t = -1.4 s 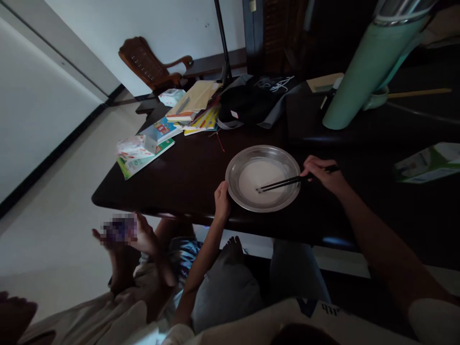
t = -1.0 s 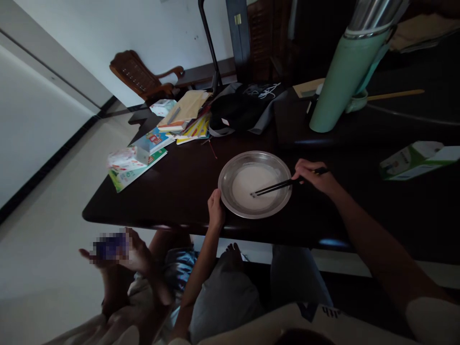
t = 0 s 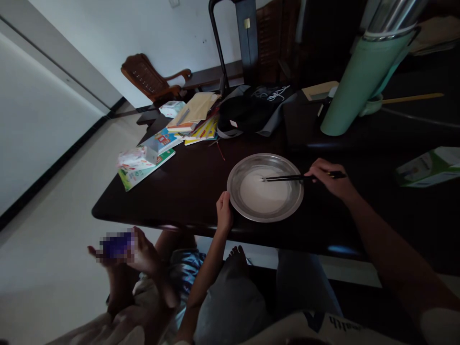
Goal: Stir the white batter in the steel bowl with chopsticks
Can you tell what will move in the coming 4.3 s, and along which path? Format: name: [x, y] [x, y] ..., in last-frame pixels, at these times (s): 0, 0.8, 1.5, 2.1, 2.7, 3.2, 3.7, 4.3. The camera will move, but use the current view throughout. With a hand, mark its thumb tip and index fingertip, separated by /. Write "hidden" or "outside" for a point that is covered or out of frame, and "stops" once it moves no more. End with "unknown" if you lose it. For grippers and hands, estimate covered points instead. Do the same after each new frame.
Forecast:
pair of black chopsticks: [303, 177] [301, 179] [295, 185] [307, 181] [295, 184] [303, 179] [307, 181] [295, 183]
right hand: [308, 169]/[305, 178] [307, 171]/[303, 179] [302, 177]/[300, 183] [313, 168]/[308, 180] [301, 176]/[299, 183] [308, 168]/[305, 178] [313, 166]/[308, 180] [302, 175]/[299, 182]

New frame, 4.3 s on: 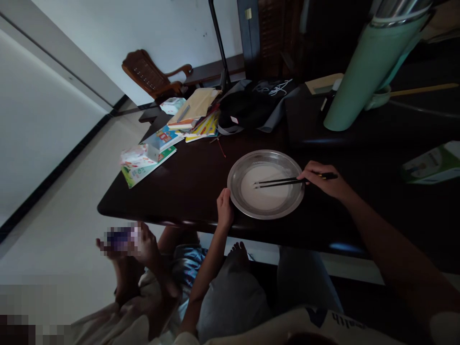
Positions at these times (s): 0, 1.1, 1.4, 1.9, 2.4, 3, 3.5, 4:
pair of black chopsticks: [295, 180] [304, 181] [310, 175] [307, 181] [296, 184] [310, 178] [307, 182] [295, 184]
right hand: [303, 172]/[300, 179] [310, 166]/[307, 179] [317, 159]/[313, 174] [312, 166]/[308, 180] [303, 173]/[301, 183] [315, 163]/[311, 177] [310, 166]/[307, 181] [301, 174]/[301, 182]

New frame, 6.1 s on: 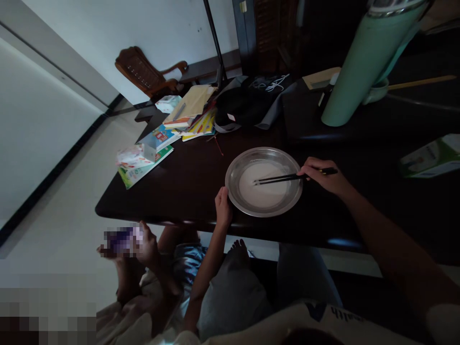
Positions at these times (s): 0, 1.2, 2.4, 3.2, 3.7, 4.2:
pair of black chopsticks: [295, 176] [294, 180] [302, 178] [308, 175] [304, 178] [295, 179]
right hand: [301, 168]/[300, 177] [300, 169]/[300, 178] [307, 164]/[304, 176] [315, 158]/[310, 173] [309, 163]/[305, 176] [302, 169]/[300, 178]

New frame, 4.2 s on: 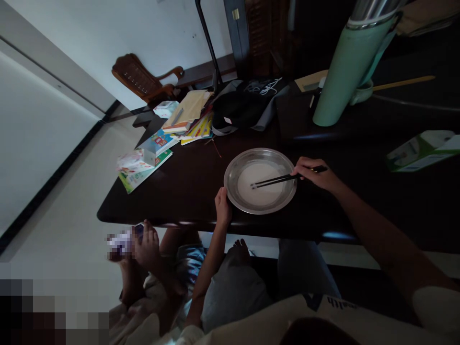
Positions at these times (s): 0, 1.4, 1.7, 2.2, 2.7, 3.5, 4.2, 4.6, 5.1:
pair of black chopsticks: [289, 177] [298, 169] [288, 176] [294, 172] [300, 173] [300, 172] [295, 172] [295, 173] [299, 173]
right hand: [294, 167]/[294, 176] [301, 159]/[299, 170] [292, 168]/[293, 175] [297, 161]/[297, 172] [304, 157]/[301, 172] [303, 157]/[302, 172] [297, 162]/[297, 171] [297, 163]/[297, 172] [302, 158]/[301, 172]

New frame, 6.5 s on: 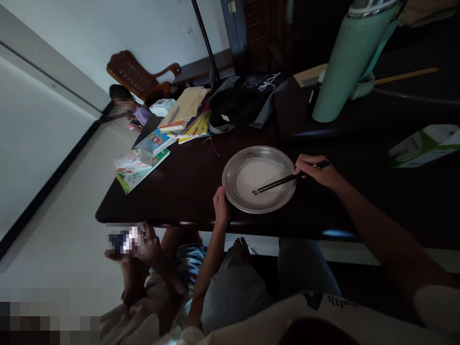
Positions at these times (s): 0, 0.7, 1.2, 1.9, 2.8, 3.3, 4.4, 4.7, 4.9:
pair of black chopsticks: [291, 178] [301, 172] [296, 175] [299, 170] [298, 173] [292, 176] [298, 172] [295, 171] [293, 176]
right hand: [296, 163]/[296, 174] [305, 153]/[305, 169] [299, 158]/[300, 172] [301, 154]/[302, 169] [300, 156]/[300, 170] [296, 161]/[297, 174] [301, 156]/[301, 170] [298, 158]/[298, 169] [296, 161]/[297, 173]

